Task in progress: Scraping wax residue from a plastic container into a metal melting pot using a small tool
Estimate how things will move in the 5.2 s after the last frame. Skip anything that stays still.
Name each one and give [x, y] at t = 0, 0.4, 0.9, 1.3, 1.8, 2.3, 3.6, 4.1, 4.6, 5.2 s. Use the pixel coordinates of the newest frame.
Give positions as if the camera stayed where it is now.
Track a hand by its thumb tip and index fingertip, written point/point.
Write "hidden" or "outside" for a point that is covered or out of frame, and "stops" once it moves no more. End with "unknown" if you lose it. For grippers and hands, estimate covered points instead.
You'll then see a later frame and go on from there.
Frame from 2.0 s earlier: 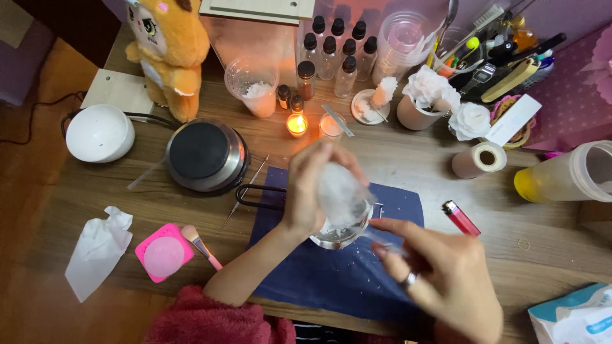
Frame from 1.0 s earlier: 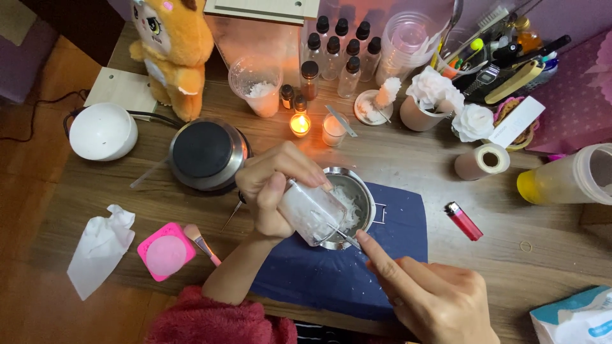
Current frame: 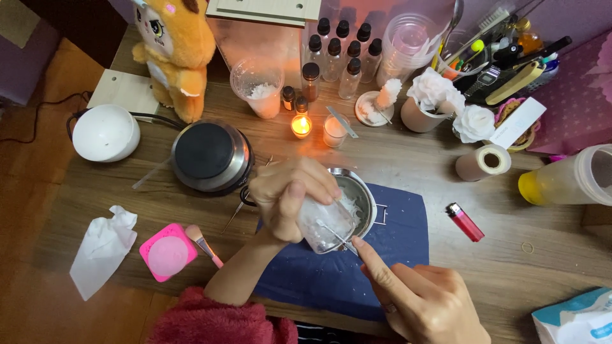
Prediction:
clear container with white wax residue: [325, 222] [326, 223] [324, 217] [330, 203] [308, 187] [310, 198] [317, 197] [321, 200] [318, 187] [307, 189]
small metal scraping tool: [347, 244] [346, 242] [349, 244] [346, 245] [325, 233] [336, 237] [330, 230] [329, 221] [320, 212] [317, 216]
left hand: [300, 181]/[329, 205] [300, 182]/[330, 205] [318, 171]/[335, 200] [301, 170]/[317, 178] [274, 138]/[289, 142] [284, 154]/[298, 167] [289, 157]/[305, 174] [293, 162]/[304, 175] [293, 148]/[299, 158] [276, 154]/[277, 164]
right hand: [370, 267]/[359, 243] [370, 267]/[358, 242] [377, 268]/[362, 244] [365, 261]/[355, 240] [343, 253]/[336, 230] [354, 255]/[344, 234] [366, 261]/[337, 227] [345, 238]/[334, 217] [323, 226]/[319, 207] [320, 231]/[318, 210]

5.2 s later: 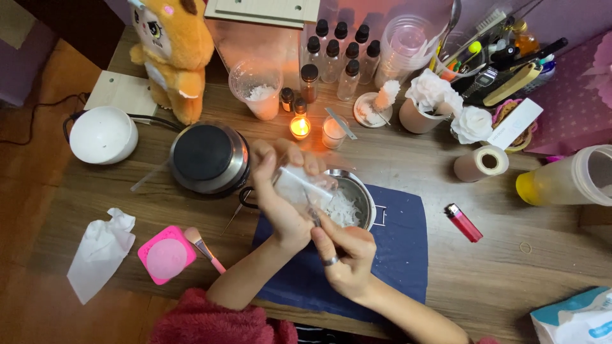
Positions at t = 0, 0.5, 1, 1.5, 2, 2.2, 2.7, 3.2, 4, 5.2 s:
clear container with white wax residue: [304, 189] [320, 188] [329, 198] [331, 194] [310, 187] [297, 179] [315, 201] [320, 207] stops
small metal scraping tool: [315, 216] [373, 193] [367, 186] [383, 184] [348, 213] [335, 223] [334, 230] [326, 231] [318, 227] [317, 228]
left hand: [273, 154]/[275, 164] [317, 140]/[333, 158] [360, 172]/[363, 168] [374, 186]/[379, 189] [302, 141]/[324, 156] [272, 131]/[288, 152] [295, 147]/[315, 180] [293, 152]/[311, 186] [280, 159]/[298, 186] [288, 152]/[299, 185]
right hand: [317, 231]/[316, 210] [382, 201]/[376, 188] [390, 197]/[371, 188] [391, 199]/[386, 187] [393, 236]/[385, 202] [353, 248]/[343, 218] [350, 248]/[338, 225] [343, 251]/[332, 226] [329, 237]/[319, 220] [317, 243]/[312, 226]

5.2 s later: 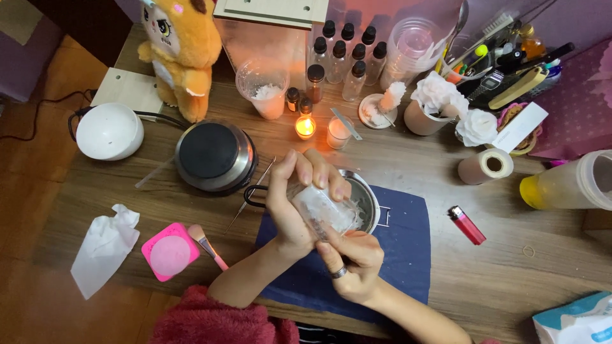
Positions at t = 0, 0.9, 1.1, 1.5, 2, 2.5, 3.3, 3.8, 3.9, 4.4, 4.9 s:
clear container with white wax residue: [322, 209] [334, 192] [331, 192] [330, 200] [329, 209] [304, 193] [319, 207] [324, 216] [326, 216] [331, 220] [332, 228]
small metal scraping tool: [320, 230] [370, 185] [371, 187] [377, 200] [404, 200] [328, 227] [327, 238] [327, 242] [327, 242] [326, 244] [329, 249]
left hand: [293, 154]/[304, 187] [380, 194]/[379, 160] [376, 184]/[378, 166] [371, 184]/[379, 181] [372, 220]/[385, 196] [275, 143]/[292, 165] [295, 157]/[309, 188] [292, 171]/[309, 194] [293, 169]/[309, 193] [296, 174]/[313, 198] [302, 174]/[317, 201]
right hand: [321, 245]/[316, 228] [393, 199]/[377, 186] [394, 202]/[377, 189] [392, 209]/[380, 195] [413, 211]/[410, 196] [343, 244]/[331, 218] [343, 258]/[329, 230] [339, 255]/[330, 234] [340, 253]/[329, 233] [346, 253]/[329, 235] [331, 257]/[343, 276]

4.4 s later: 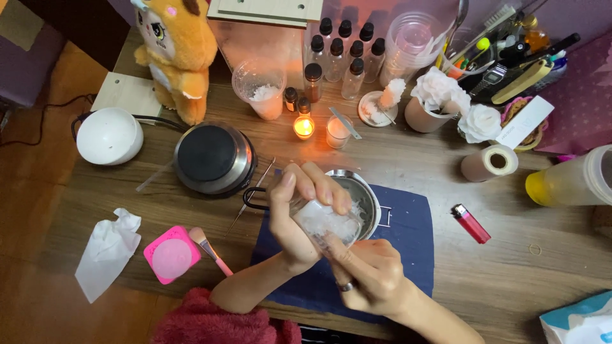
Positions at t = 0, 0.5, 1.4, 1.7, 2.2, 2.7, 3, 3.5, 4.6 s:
clear container with white wax residue: [327, 223] [328, 230] [323, 220] [324, 227] [326, 226] [326, 223] [324, 221] [293, 189] [329, 207]
small metal scraping tool: [324, 246] [327, 251] [325, 242] [320, 247] [320, 245] [319, 243] [320, 241] [365, 219] [388, 200]
left hand: [291, 176]/[309, 201] [297, 176]/[312, 203] [307, 161]/[314, 195] [309, 169]/[312, 206] [306, 171]/[310, 204] [306, 168]/[308, 200] [300, 167]/[306, 199] [262, 142]/[272, 160] [374, 210]/[380, 201]
right hand: [345, 255]/[327, 237] [329, 259]/[342, 278] [333, 249]/[321, 258] [328, 256]/[340, 276] [328, 255]/[335, 272] [329, 250]/[328, 269] [328, 247]/[337, 266] [365, 232]/[364, 219] [399, 205]/[391, 190]

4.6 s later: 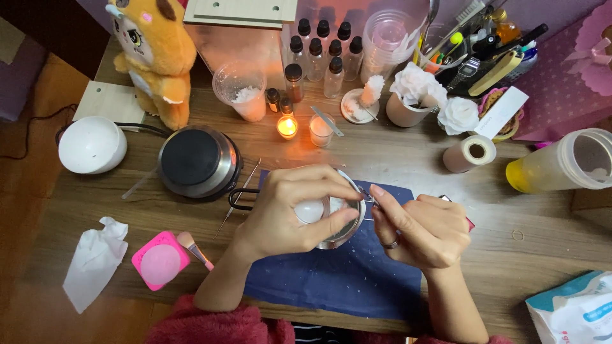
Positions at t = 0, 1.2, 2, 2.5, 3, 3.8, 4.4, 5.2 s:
clear container with white wax residue: [312, 209] [296, 203] [289, 208] [296, 214] [308, 222] [298, 215] [302, 234] [311, 223]
small metal scraping tool: [370, 200] [307, 232] [307, 231] [309, 233] [316, 239] [311, 239] [316, 251] [321, 243]
left hand: [356, 210]/[360, 202] [270, 149]/[283, 179] [256, 154]/[274, 186] [267, 164]/[281, 193] [283, 170]/[296, 200] [265, 168]/[281, 200] [281, 173]/[288, 209] [290, 167]/[301, 200]
right hand: [381, 204]/[373, 190] [326, 247]/[311, 224] [331, 249]/[312, 226] [331, 255]/[315, 229] [332, 257]/[318, 234] [330, 257]/[318, 233] [338, 267]/[320, 242] [347, 266]/[322, 235]

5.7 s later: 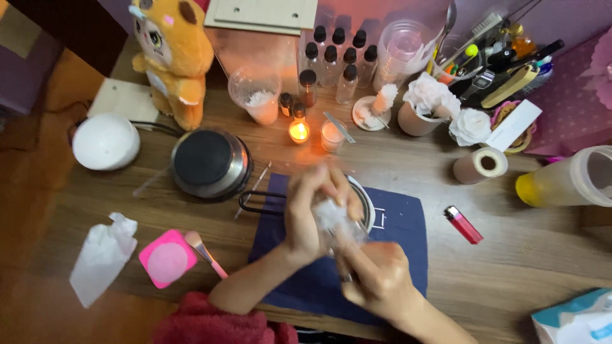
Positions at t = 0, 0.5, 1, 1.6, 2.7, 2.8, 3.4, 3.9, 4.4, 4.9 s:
clear container with white wax residue: [338, 224] [296, 198] [309, 211] [313, 205] [323, 213] [332, 214] [321, 216] [299, 204] [318, 203] [338, 212]
small metal scraping tool: [338, 245] [317, 229] [318, 235] [316, 227] [325, 238] [325, 236] [319, 235] [322, 224] [349, 228] [369, 232]
left hand: [322, 168]/[331, 201] [266, 142]/[275, 172] [288, 157]/[298, 190] [293, 158]/[293, 179] [306, 159]/[309, 185] [314, 165]/[320, 188] [299, 160]/[301, 189] [267, 157]/[276, 182] [310, 165]/[324, 185] [335, 167]/[344, 192]
right hand: [348, 264]/[335, 234] [330, 244]/[321, 225] [330, 250]/[320, 229] [353, 257]/[319, 227] [349, 264]/[325, 230] [345, 261]/[326, 229] [329, 245]/[318, 226] [332, 239]/[326, 224] [376, 254]/[361, 230] [384, 253]/[374, 231]

